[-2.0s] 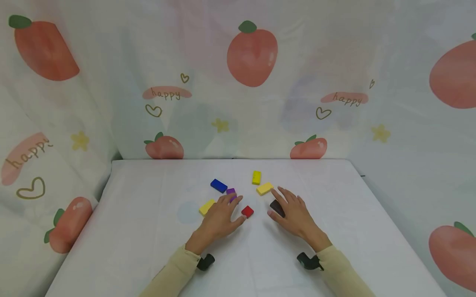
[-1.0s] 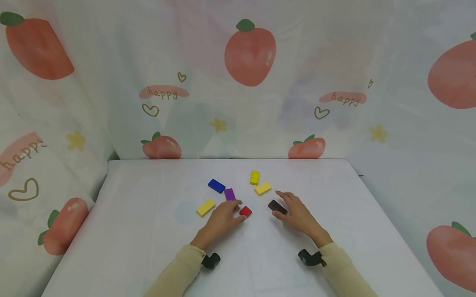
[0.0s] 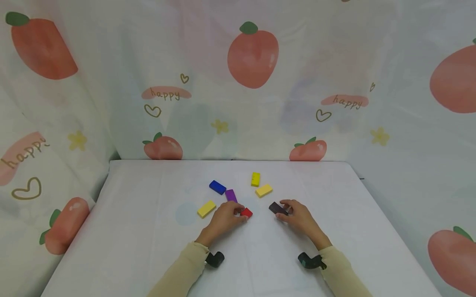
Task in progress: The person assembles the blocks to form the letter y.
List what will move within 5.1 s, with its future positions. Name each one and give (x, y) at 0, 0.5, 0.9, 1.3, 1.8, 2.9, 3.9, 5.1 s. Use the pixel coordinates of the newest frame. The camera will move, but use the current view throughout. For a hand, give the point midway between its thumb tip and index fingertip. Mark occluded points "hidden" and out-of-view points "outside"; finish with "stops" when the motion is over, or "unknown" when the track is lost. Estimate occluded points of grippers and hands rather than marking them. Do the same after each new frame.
black block: (278, 210) (278, 209) (279, 210) (279, 210) (278, 207) (273, 204) (263, 206) (262, 206)
right hand: (287, 208) (287, 209) (287, 210) (287, 210) (287, 207) (281, 204) (271, 205) (273, 204)

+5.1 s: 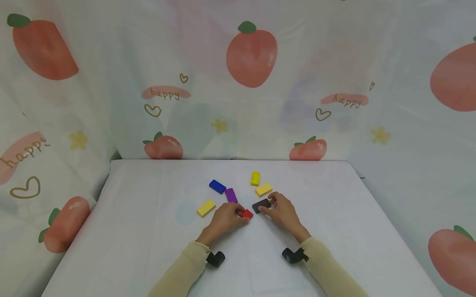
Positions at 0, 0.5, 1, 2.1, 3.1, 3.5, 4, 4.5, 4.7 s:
right hand: (273, 203) (272, 203) (269, 203) (265, 202) stops

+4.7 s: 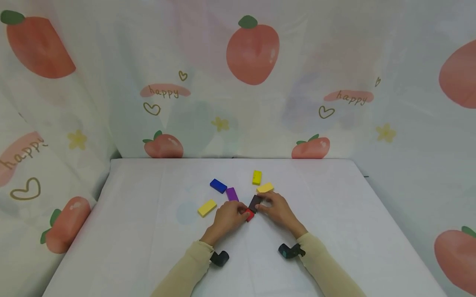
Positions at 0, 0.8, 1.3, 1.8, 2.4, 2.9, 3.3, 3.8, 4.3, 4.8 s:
right hand: (265, 200) (265, 200) (266, 200) (272, 196) (273, 189) (275, 187) stops

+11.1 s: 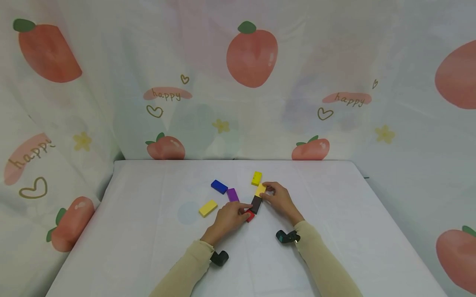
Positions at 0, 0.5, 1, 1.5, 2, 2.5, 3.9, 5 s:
left hand: (259, 211) (259, 210) (257, 210) (257, 212) (257, 212) (258, 212) (232, 194) (240, 193)
right hand: (270, 189) (272, 190) (269, 201) (264, 209) stops

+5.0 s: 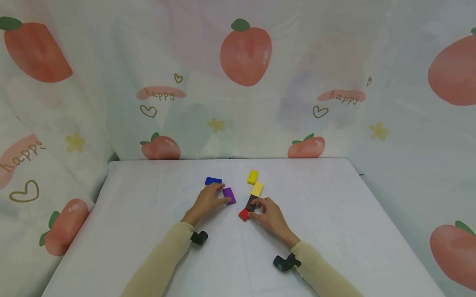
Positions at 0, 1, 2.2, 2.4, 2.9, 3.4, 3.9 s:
purple block: (229, 196) (226, 196) (229, 195) (231, 196) (234, 199) (235, 201) (235, 204)

